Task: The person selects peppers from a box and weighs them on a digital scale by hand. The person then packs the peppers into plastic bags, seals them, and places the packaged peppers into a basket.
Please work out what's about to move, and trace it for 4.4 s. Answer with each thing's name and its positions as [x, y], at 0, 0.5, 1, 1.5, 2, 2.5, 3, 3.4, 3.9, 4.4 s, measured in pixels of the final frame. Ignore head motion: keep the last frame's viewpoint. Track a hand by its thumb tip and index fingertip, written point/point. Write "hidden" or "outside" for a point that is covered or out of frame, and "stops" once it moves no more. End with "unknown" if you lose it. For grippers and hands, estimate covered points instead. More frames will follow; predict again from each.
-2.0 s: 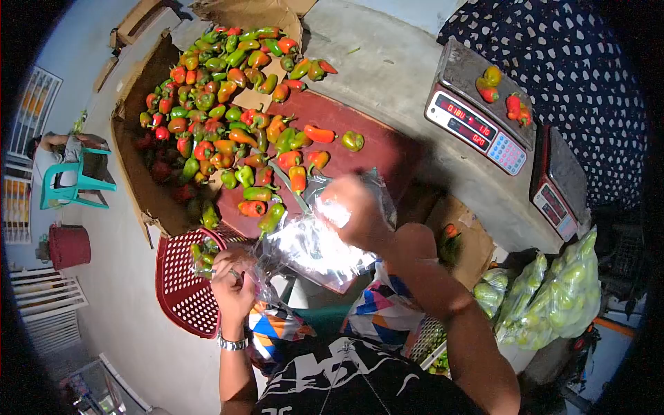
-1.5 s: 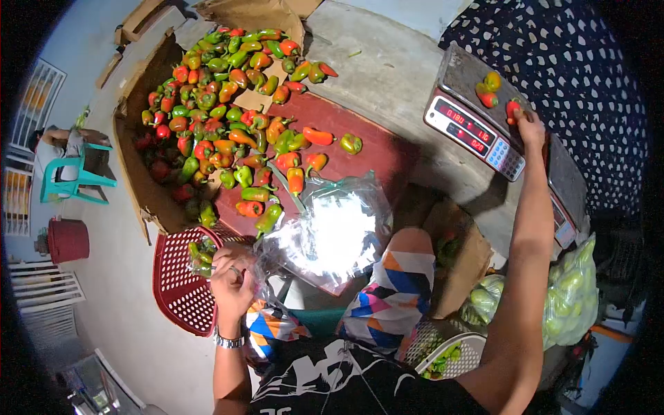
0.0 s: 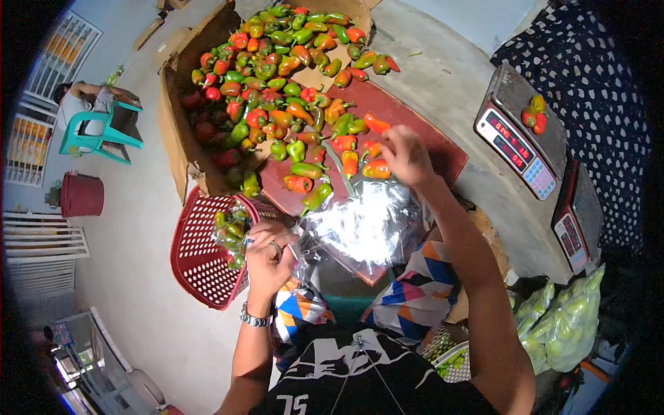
slender red pepper: [377, 124] [432, 115] [543, 180] [549, 142] [547, 141] [548, 141] hidden hidden hidden [540, 136]
plump red pepper: [539, 122] [539, 122] [539, 122] [539, 122] [539, 122] [539, 122] [541, 123] [543, 126] [547, 131] [551, 136]
red and green pepper: [528, 117] [528, 117] [528, 117] [528, 117] [528, 117] [528, 117] [528, 117] [527, 117] [535, 116] [550, 119]
right hand: [381, 150]/[384, 135] [446, 110]/[420, 108] [545, 175]/[544, 169] [543, 142]/[554, 144] [547, 145]/[564, 143] [544, 141]/[561, 139] [545, 118]/[563, 123] [528, 110]/[555, 122] [527, 117]/[546, 113] [555, 121]/[547, 115]

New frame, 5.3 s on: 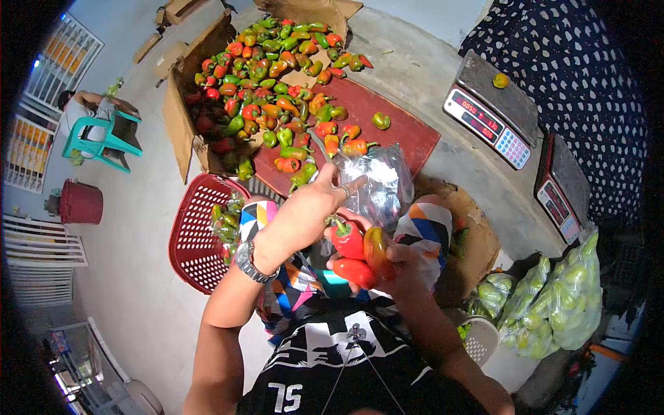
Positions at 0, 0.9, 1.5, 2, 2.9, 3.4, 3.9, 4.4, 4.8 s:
clear plastic bag: [348, 202] [333, 210] [327, 211] [331, 217] [328, 199] stops
slender red pepper: [355, 273] [353, 248] [341, 248] [352, 244] [346, 227] [348, 228] [353, 221] [354, 211] [348, 218]
plump red pepper: [348, 240] [364, 231] [352, 220] [368, 228] [345, 207] [356, 208] [352, 200] [356, 189] [349, 204]
red and green pepper: [378, 252] [364, 211] [346, 219] [352, 216] [363, 211] hidden hidden hidden hidden
left hand: [324, 214]/[361, 182] [335, 248]/[356, 194] [325, 240]/[352, 200] [325, 248]/[351, 206] [329, 227]/[346, 182] [330, 214]/[353, 180] stops
right hand: [397, 254]/[341, 214] [361, 216]/[342, 212] [327, 224]/[336, 210] [365, 211]/[345, 214] [365, 198]/[344, 192] [354, 191]/[338, 192] [362, 178]/[343, 189] [368, 174]/[344, 185] [356, 190]/[337, 195]

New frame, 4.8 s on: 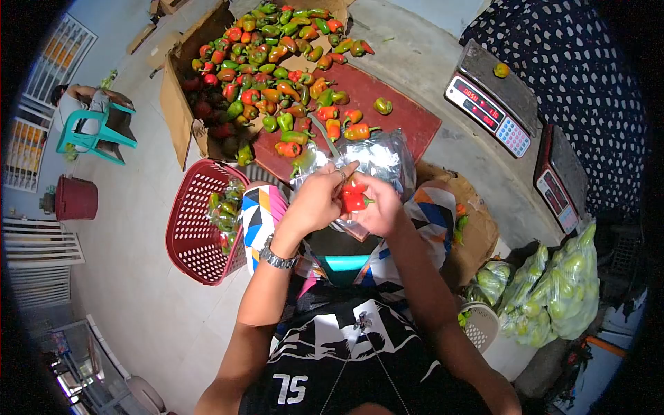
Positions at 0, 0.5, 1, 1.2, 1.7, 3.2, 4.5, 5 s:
clear plastic bag: [337, 185] [339, 193] [348, 197] [355, 190] [361, 156] [369, 141] [364, 168] [349, 161]
slender red pepper: [354, 201] [344, 187] [349, 189] [353, 184] [359, 172] hidden hidden hidden
plump red pepper: [354, 188] [347, 165] [342, 173] [342, 171] hidden hidden hidden hidden
left hand: [335, 201]/[356, 163] [322, 192]/[340, 149] [322, 193]/[341, 145] [323, 193]/[343, 133] [319, 169]/[349, 104] [334, 145]/[374, 93] [354, 161]/[379, 134] [338, 150]/[360, 125]
right hand: [362, 173]/[342, 178] [345, 199]/[349, 181] [372, 197]/[374, 188] [387, 193]/[384, 179] [408, 157]/[411, 153] [411, 135]/[406, 114] [343, 166]/[332, 147] [347, 149]/[340, 137]

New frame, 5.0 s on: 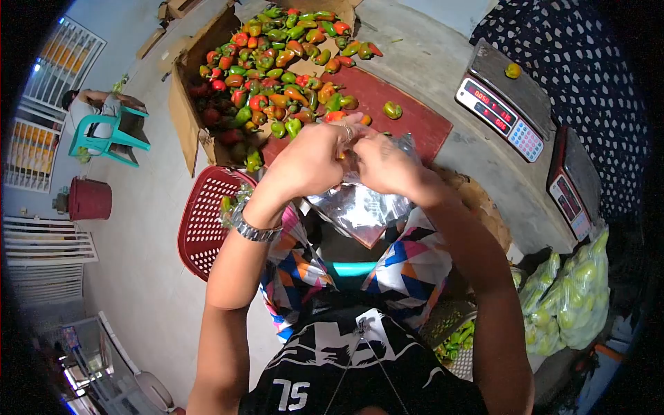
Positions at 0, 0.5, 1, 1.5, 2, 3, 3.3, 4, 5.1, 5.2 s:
clear plastic bag: [353, 171] [374, 113] [342, 105] [338, 107] [333, 130] [349, 165] [343, 179] [341, 217] [314, 233] [310, 233]
slender red pepper: hidden hidden hidden hidden hidden [345, 200] [332, 209] [337, 239] [314, 252] [308, 250]
plump red pepper: hidden hidden hidden hidden hidden [361, 181] [359, 181] [366, 220] hidden hidden
yellow-green pepper: [513, 71] [513, 70] [511, 70] [362, 108] [354, 134] [339, 179] [331, 186] [334, 221] [299, 238] [291, 244]
left hand: [340, 162]/[363, 135] [328, 128]/[356, 90] [301, 129]/[327, 84] [312, 137]/[321, 105] [304, 140]/[307, 97] [370, 139]/[351, 132] [346, 129]/[326, 75] [368, 215]/[367, 185] [316, 215]/[314, 223] [307, 223]/[307, 222]
right hand: [352, 159]/[345, 146] [519, 64]/[527, 63] [502, 69]/[511, 63] [398, 88]/[366, 85] [353, 145]/[361, 122] [363, 142]/[369, 101] [345, 139]/[334, 143] [293, 150]/[296, 162] [338, 221]/[347, 205] [338, 213]/[346, 208]

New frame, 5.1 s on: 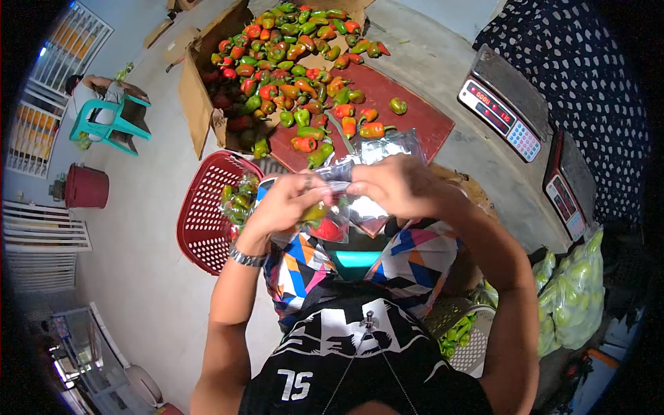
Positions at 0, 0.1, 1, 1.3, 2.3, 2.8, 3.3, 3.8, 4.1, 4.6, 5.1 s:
clear plastic bag: [327, 211] [324, 209] [333, 186] [353, 156] [426, 179] [447, 148] [360, 185] [367, 204] [374, 209] [361, 203] [355, 209]
slender red pepper: [326, 229] [320, 227] [331, 200] [360, 152] [449, 191] [455, 141] [409, 180] [366, 215] [381, 220] [361, 211] [354, 218]
red and green pepper: hidden hidden hidden hidden hidden hidden [350, 196] [358, 208] [362, 216] hidden hidden
yellow-green pepper: [313, 213] [306, 217] [326, 179] [344, 180] [412, 183] [432, 151] [367, 183] [372, 198] [377, 201] [350, 189] [346, 195]
left hand: [329, 194]/[326, 203] [320, 201]/[319, 201] [326, 160]/[327, 162] [334, 152]/[330, 143] [392, 161]/[394, 164] [415, 166]/[415, 162] [370, 164]/[376, 160] [366, 184]/[367, 180] [365, 193]/[369, 186] [363, 189]/[365, 187] [357, 195]/[359, 190]
right hand: [353, 196]/[361, 183] [354, 188]/[360, 186] [359, 168]/[356, 185] [344, 169]/[332, 186] [379, 180]/[363, 199] [406, 167]/[386, 163] [387, 172]/[390, 173] [376, 186]/[380, 179] [383, 190]/[378, 171] [374, 195]/[374, 186] [370, 199]/[365, 184]

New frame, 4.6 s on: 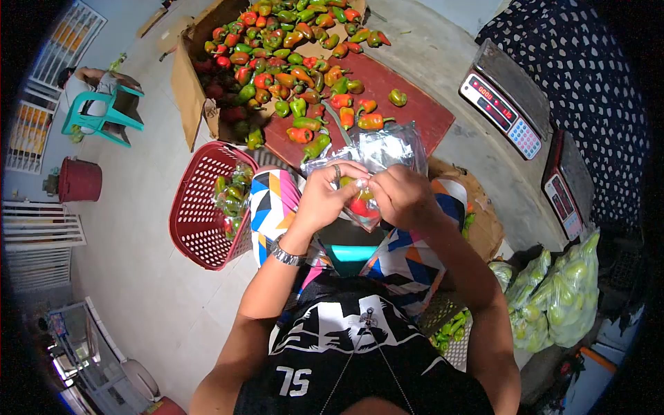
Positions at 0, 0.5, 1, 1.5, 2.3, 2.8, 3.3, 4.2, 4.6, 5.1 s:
clear plastic bag: [360, 199] [354, 205] [356, 204] [353, 216] [362, 160] [363, 163] [371, 175] [360, 171] [360, 170] [355, 168]
slender red pepper: [360, 207] [353, 215] [356, 211] [349, 227] hidden hidden hidden hidden hidden hidden
yellow-green pepper: [349, 185] [344, 191] [350, 197] [349, 207] [368, 173] [373, 177] [380, 183] [367, 170] [370, 168] hidden
left hand: [363, 185]/[364, 182] [356, 191]/[358, 185] [350, 194]/[356, 184] [349, 199]/[351, 193] [351, 168]/[353, 166] [355, 175]/[358, 169] [360, 178]/[359, 173] [352, 178]/[355, 177] stops
right hand: [374, 191]/[374, 181] [370, 195]/[364, 179] [362, 190]/[364, 199] [365, 196]/[365, 187] [361, 181]/[366, 168] [364, 176]/[365, 168] [367, 179]/[371, 174] [358, 185]/[365, 179] [360, 181]/[364, 177] [361, 176]/[366, 173]

